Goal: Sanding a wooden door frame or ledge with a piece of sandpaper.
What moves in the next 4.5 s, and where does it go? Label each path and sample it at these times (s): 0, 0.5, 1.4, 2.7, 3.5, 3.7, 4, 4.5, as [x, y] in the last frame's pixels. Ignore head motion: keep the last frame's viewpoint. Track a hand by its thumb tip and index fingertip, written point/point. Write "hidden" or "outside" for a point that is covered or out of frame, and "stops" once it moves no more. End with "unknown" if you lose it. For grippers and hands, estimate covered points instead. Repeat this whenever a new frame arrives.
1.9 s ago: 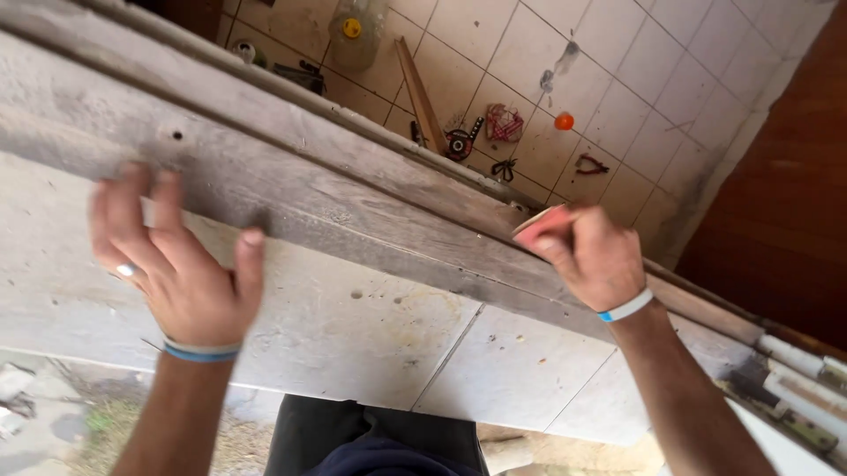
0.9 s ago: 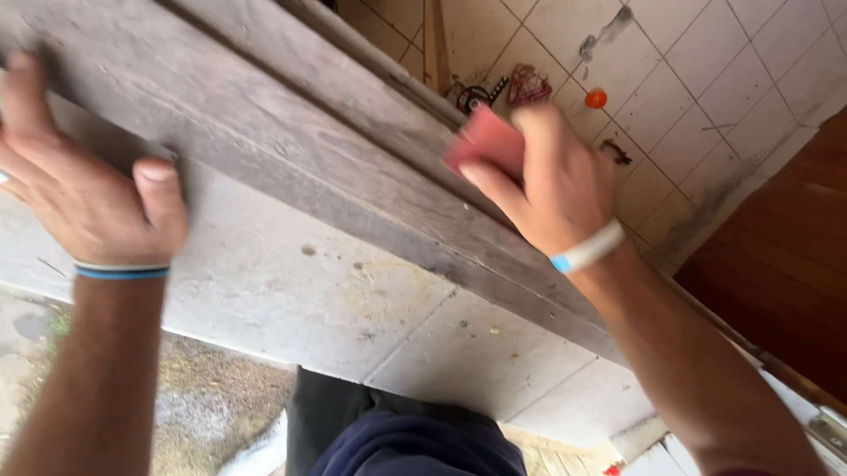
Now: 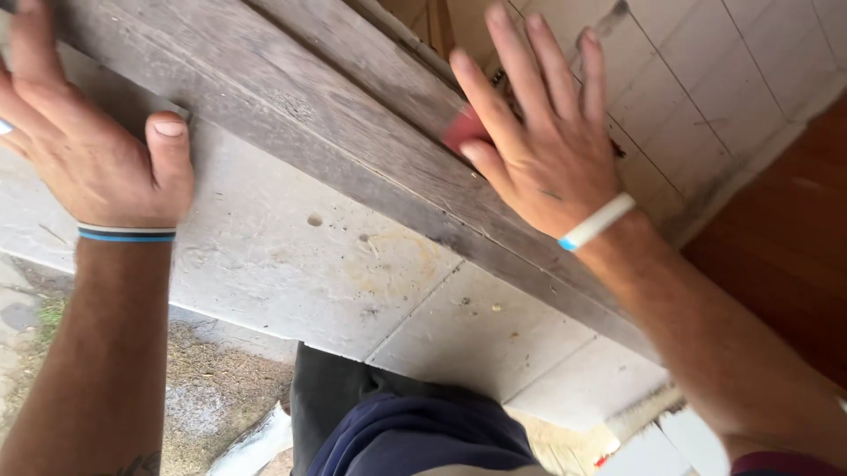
red sandpaper piece: [468, 130] [538, 203] [502, 155] [430, 138] outside outside hidden hidden
left hand: [187, 116]/[51, 20] [190, 123]/[44, 29] [174, 136]/[25, 50] [128, 133]/outside [44, 102]/outside [32, 85]/outside outside outside
right hand: [468, 153]/[470, 66] [520, 191]/[518, 127] [509, 158]/[499, 97] [409, 146]/[393, 37] outside outside outside outside

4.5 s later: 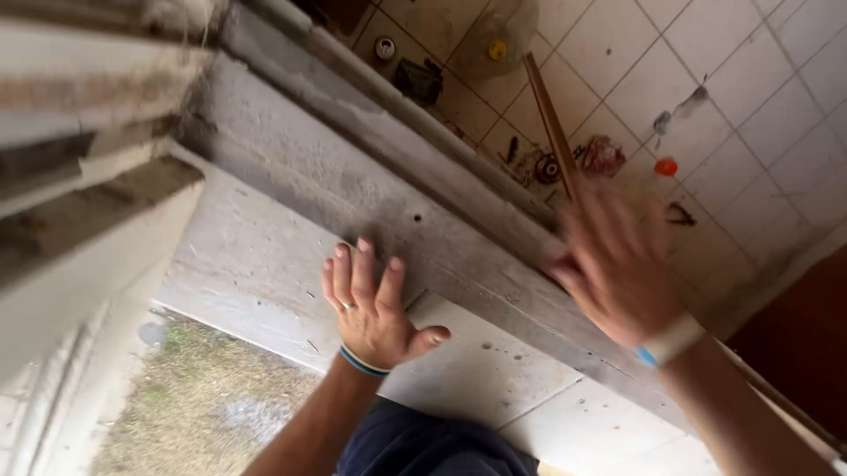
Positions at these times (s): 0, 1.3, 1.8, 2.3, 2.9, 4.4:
red sandpaper piece: hidden [419, 167] [405, 141] [468, 202] [536, 268] [337, 113]
left hand: [446, 333]/[395, 253] [435, 340]/[369, 257] [429, 348]/[368, 255] [419, 348]/[360, 251] [417, 345]/[362, 250] [411, 345]/[355, 247]
right hand: [538, 259]/[549, 193] [405, 174]/[410, 95] [421, 172]/[419, 99] unknown

